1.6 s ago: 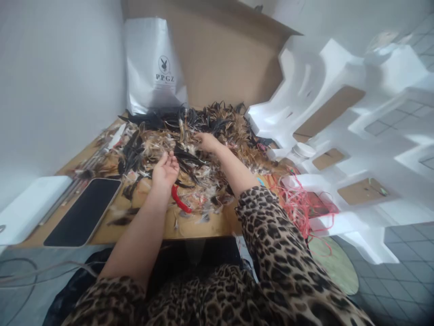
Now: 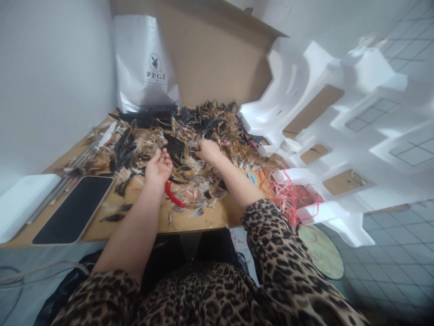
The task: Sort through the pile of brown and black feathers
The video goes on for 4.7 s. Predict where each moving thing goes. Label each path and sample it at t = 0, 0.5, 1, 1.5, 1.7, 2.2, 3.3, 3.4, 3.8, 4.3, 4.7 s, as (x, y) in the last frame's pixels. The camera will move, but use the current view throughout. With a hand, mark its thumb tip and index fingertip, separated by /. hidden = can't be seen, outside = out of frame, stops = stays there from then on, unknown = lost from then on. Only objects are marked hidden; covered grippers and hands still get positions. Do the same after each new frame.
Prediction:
small bunch of brown feathers: (160, 144) (160, 144) (160, 144) (161, 144) (161, 145) (162, 145) (164, 146) (163, 146) (162, 144) (149, 141) (152, 143)
broad black feather: (176, 147) (197, 120) hidden hidden hidden hidden hidden hidden hidden hidden hidden
long narrow black feather: hidden hidden hidden (188, 121) (181, 108) hidden hidden hidden hidden hidden hidden
left hand: (160, 151)/(160, 151) (161, 151)/(161, 151) (161, 151)/(161, 151) (162, 152)/(161, 152) (162, 152)/(161, 152) (162, 152)/(162, 152) (164, 152)/(164, 152) (164, 152)/(164, 152) (165, 151)/(164, 151) (152, 147)/(153, 149) (153, 148)/(154, 148)
right hand: (198, 153)/(198, 152) (200, 136)/(205, 142) (192, 153)/(189, 140) (192, 128)/(192, 126) (195, 126)/(194, 123) (195, 146)/(193, 138) (196, 151)/(196, 147) (202, 158)/(201, 149) (196, 180)/(191, 169) (196, 157)/(193, 155) (181, 154)/(181, 151)

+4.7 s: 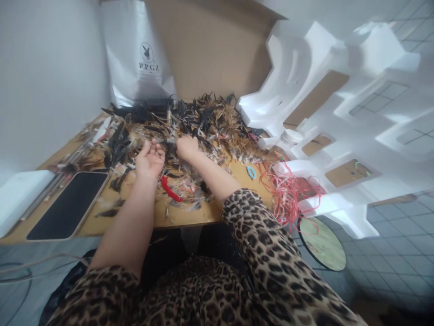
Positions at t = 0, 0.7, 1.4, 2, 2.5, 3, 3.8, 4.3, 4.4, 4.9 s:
small bunch of brown feathers: (146, 137) (153, 137) (163, 137) (173, 140) (179, 143) (187, 151) (188, 149) (187, 150) (187, 150) (166, 139)
short black feather: (172, 147) (189, 131) hidden hidden hidden hidden hidden hidden hidden hidden
left hand: (148, 142)/(149, 143) (155, 142)/(155, 144) (166, 145)/(163, 145) (176, 147)/(174, 147) (180, 150)/(179, 150) (189, 157)/(188, 157) (188, 156)/(187, 155) (190, 159)/(189, 159) (190, 159)/(188, 158) (174, 147)/(171, 147)
right hand: (178, 148)/(179, 146) (189, 131)/(191, 132) (200, 149)/(199, 146) (186, 161)/(190, 164) (192, 153)/(193, 156) (192, 151)/(193, 153) (190, 152)/(192, 155) (189, 153)/(191, 156) (190, 153)/(191, 155) (186, 159)/(185, 158)

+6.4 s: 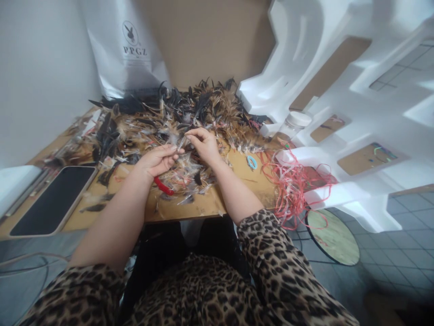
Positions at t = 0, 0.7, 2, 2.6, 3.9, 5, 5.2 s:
small bunch of brown feathers: (173, 139) (169, 138) (168, 134) (175, 135) (176, 137) (166, 133) (168, 134)
left hand: (177, 150)/(177, 148) (175, 148)/(174, 145) (174, 145)/(171, 145) (179, 145)/(177, 146) (180, 147)/(178, 147) (172, 142)/(171, 142) (175, 144)/(173, 143)
right hand: (188, 135)/(185, 135) (189, 135)/(186, 134) (193, 133)/(189, 129) (179, 139)/(181, 143) (179, 140)/(182, 143) (185, 140)/(187, 142) (185, 137)/(186, 140)

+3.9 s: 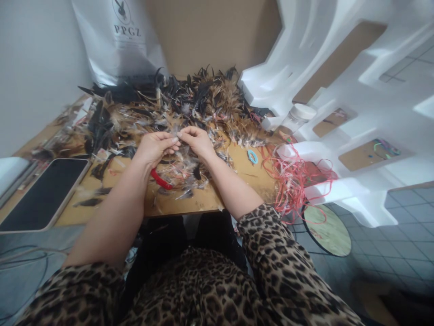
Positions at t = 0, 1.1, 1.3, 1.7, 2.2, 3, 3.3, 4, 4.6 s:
small bunch of brown feathers: (174, 129) (163, 124) (165, 126) (159, 120) (167, 124) (171, 126) (173, 127) (176, 131) (161, 121)
left hand: (178, 140)/(176, 139) (170, 134)/(168, 134) (173, 136)/(171, 135) (166, 131)/(165, 130) (175, 135)/(174, 136) (177, 137)/(174, 137) (177, 140)/(177, 137) (181, 142)/(180, 142) (166, 130)/(165, 132)
right hand: (178, 132)/(180, 135) (184, 132)/(186, 135) (183, 129)/(185, 132) (181, 135)/(182, 137) (190, 126)/(191, 130) (180, 128)/(181, 132) (178, 131)/(182, 134) (178, 133)/(182, 136) (181, 146)/(180, 144)

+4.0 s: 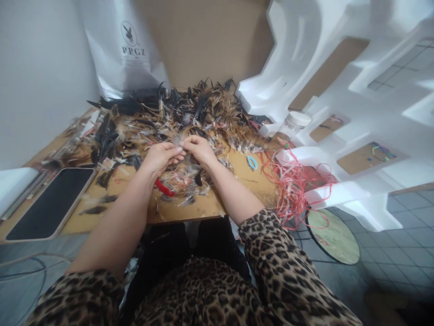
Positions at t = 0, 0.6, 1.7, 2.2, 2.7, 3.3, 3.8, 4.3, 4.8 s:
small bunch of brown feathers: (178, 139) (164, 130) (171, 135) (177, 140) (169, 134) (167, 132) (174, 137) (170, 131) (176, 137)
left hand: (182, 150)/(181, 150) (169, 139)/(167, 141) (177, 145)/(175, 146) (182, 151)/(181, 152) (176, 145)/(176, 145) (174, 143)/(173, 144) (178, 149)/(178, 146) (175, 144)/(174, 144) (181, 147)/(180, 148)
right hand: (180, 141)/(184, 145) (182, 154)/(182, 151) (185, 146)/(184, 148) (183, 147)/(183, 149) (186, 138)/(186, 139) (180, 146)/(184, 148) (180, 140)/(182, 142) stops

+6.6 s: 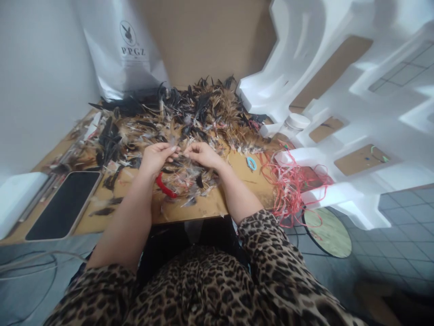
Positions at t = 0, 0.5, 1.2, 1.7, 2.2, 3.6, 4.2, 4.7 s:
small bunch of brown feathers: (173, 140) (182, 147) (160, 133) (157, 133) (159, 134) (180, 146) (181, 145) (177, 140)
fluffy pale brown feather: hidden hidden hidden hidden (200, 146) (184, 146) (184, 145) (191, 142)
left hand: (177, 149)/(177, 150) (184, 157)/(183, 158) (169, 145)/(168, 146) (167, 144)/(166, 144) (169, 144)/(167, 145) (185, 155)/(185, 155) stops
right hand: (185, 155)/(186, 156) (187, 152)/(188, 154) (195, 144)/(195, 145) (197, 156)/(192, 151) (201, 149)/(205, 152) (184, 145)/(187, 149) (182, 148)/(186, 150) (195, 144)/(196, 146)

